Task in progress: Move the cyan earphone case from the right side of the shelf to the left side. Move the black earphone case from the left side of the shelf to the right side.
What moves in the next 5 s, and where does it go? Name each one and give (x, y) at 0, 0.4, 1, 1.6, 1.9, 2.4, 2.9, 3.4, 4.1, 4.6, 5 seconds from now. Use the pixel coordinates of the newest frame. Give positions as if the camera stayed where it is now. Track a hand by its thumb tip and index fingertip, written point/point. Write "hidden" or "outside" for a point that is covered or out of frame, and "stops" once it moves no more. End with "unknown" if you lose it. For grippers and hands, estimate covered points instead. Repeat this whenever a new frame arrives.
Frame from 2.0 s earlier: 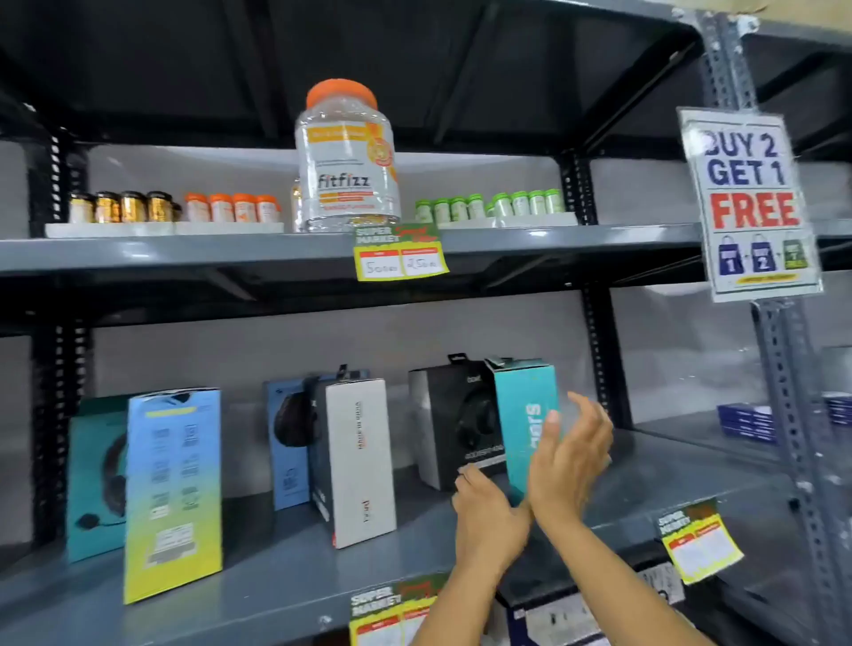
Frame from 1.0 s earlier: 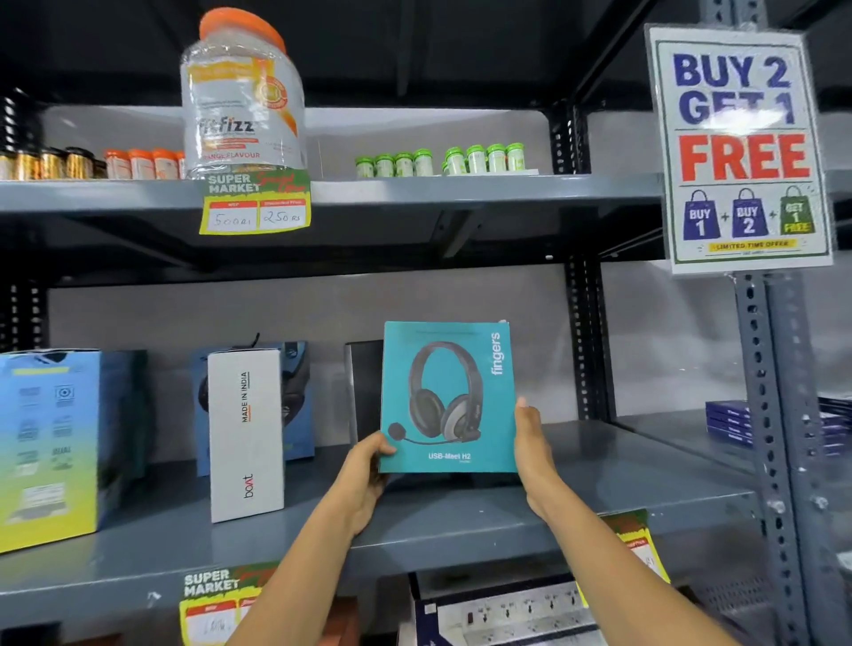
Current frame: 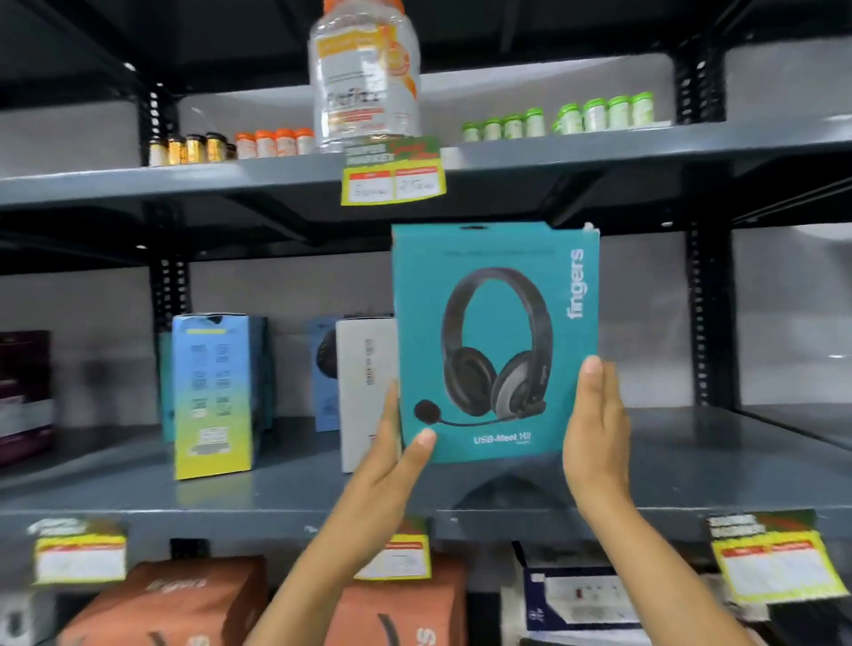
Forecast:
cyan Fingers headset box: (495, 342) (67, 375) (136, 403) (141, 401) (133, 407) stops
black boAt headphone box: (367, 393) (367, 393) (367, 393) (367, 393) (367, 393) (367, 393) (363, 385) (348, 382) (361, 384) (524, 389) (535, 385)
left hand: (436, 427)/(406, 370) outside (75, 464)/(45, 433) (72, 468)/(48, 437) (61, 474)/(33, 431) (245, 489)/(285, 452) (271, 491)/(273, 449) (286, 464)/(272, 391) (318, 468)/(294, 391) (460, 464)/(457, 395) (470, 459)/(465, 396)
right hand: (598, 362)/(568, 365) (165, 382)/(164, 402) (168, 421)/(195, 408) (167, 425)/(200, 405) (162, 438)/(189, 408) (329, 439)/(373, 420) (367, 418)/(405, 407) (393, 418)/(407, 391) (415, 416)/(429, 380) (590, 423)/(612, 387) (596, 435)/(625, 390)

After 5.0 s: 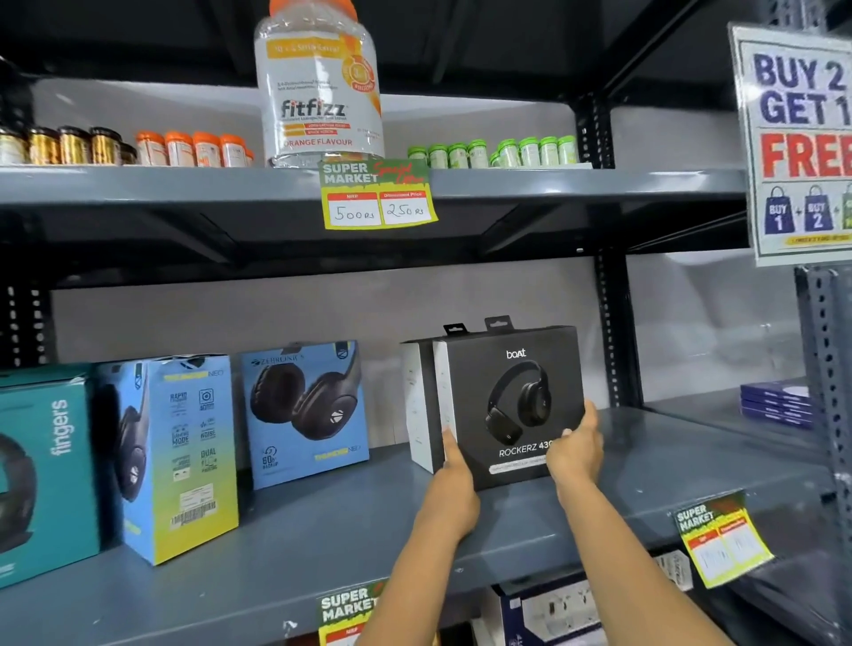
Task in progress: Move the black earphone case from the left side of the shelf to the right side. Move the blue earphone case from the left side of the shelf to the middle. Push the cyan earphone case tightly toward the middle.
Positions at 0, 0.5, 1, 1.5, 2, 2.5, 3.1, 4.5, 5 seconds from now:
cyan Fingers headset box: (33, 482) (33, 482) (33, 482) (33, 482) (33, 482) (33, 482) (33, 482) (90, 467) (99, 457)
black boAt headphone box: (513, 406) (534, 403) stops
blue Zebronics headphone box: (173, 456) (173, 456) (168, 450) (275, 426) (261, 432) (272, 438) (312, 440) stops
cyan Fingers headset box: hidden hidden hidden (127, 438) (127, 438) (127, 438) (127, 438) (62, 375) (95, 369)
left hand: (457, 492)/(442, 425) (195, 618)/(242, 534) outside/(88, 556) (184, 573)/(150, 497) (169, 555)/(170, 479) (199, 565)/(205, 474) (251, 541)/(246, 462) outside/(35, 478) (12, 458)/(57, 474)
right hand: (569, 448)/(588, 402) (289, 478)/(340, 422) (139, 525)/(242, 447) (336, 470)/(349, 441) (334, 466)/(345, 428) (347, 476)/(348, 436) (377, 483)/(381, 438) (164, 435)/(133, 461) (172, 436)/(139, 461)

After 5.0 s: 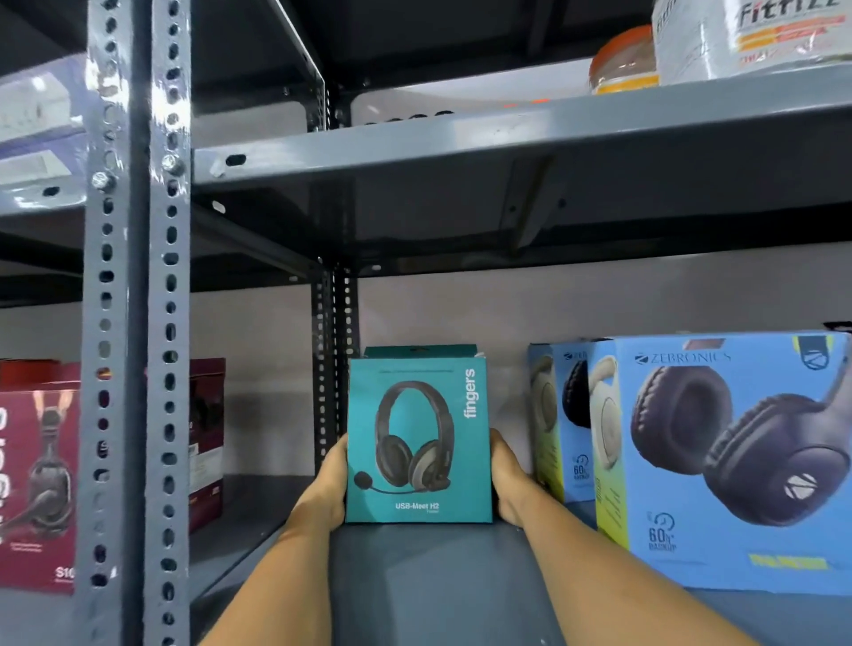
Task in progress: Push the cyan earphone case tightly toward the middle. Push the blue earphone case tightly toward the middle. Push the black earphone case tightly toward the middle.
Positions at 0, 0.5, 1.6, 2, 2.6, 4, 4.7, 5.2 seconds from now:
cyan Fingers headset box: (419, 440) (426, 454) (412, 469) stops
blue Zebronics headphone box: (732, 462) (732, 462) (732, 462) (705, 459) (647, 442) (700, 460) stops
cyan Fingers headset box: (419, 352) (431, 350) (497, 413) stops
blue Zebronics headphone box: (562, 421) (562, 421) (562, 421) (562, 421) (631, 341) (676, 334) (672, 338) (702, 368)
left hand: (360, 429)/(389, 451) (356, 449)/(384, 473) (363, 517)/(373, 498) (592, 436)/(617, 459) (559, 439)/(597, 464) (592, 454)/(631, 484) (593, 474)/(631, 497) (540, 476)/(518, 476)
right hand: (482, 429)/(457, 451) (508, 443)/(481, 471) (616, 523)/(588, 482) outside/(801, 482) (733, 444)/(729, 463) (767, 463)/(768, 492) (764, 468)/(769, 493) (818, 492)/(787, 487)

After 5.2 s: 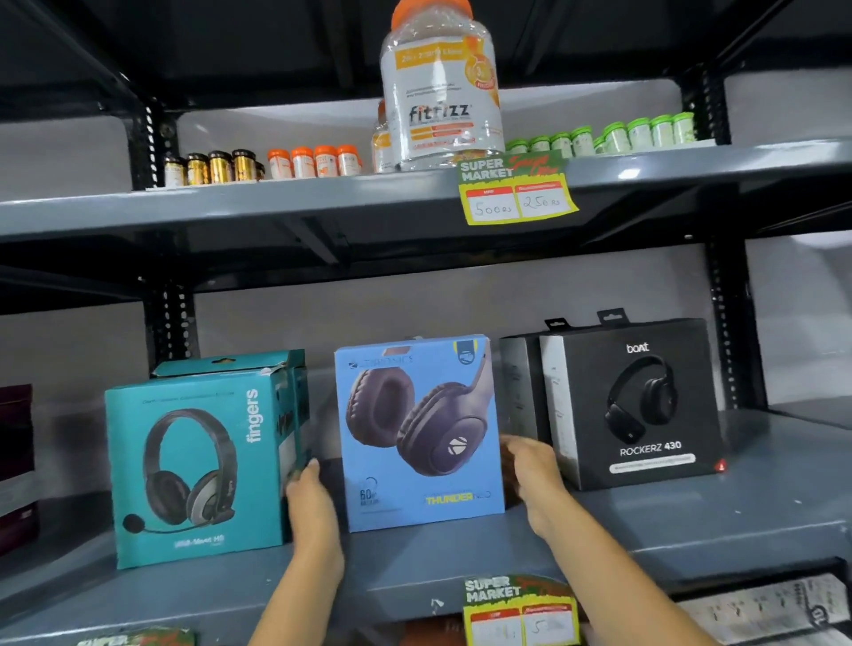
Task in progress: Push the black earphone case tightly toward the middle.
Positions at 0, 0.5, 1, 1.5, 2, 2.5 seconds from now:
black boAt headphone box: (636, 404) (636, 404) (608, 410) (619, 412) (617, 413) (611, 410)
blue Zebronics headphone box: (447, 364) (469, 384) (490, 405) stops
black boAt headphone box: (524, 393) (524, 393) (588, 330) stops
left hand: (314, 458)/(315, 460) (600, 404)/(582, 393) (546, 399)/(578, 420) (555, 415)/(584, 430) (552, 418)/(580, 432) (530, 423)/(549, 437)
right hand: (505, 445)/(485, 445) (750, 406)/(733, 412) (656, 403)/(654, 422) (677, 412)/(674, 427) (679, 414)/(678, 431) (713, 415)/(683, 424)

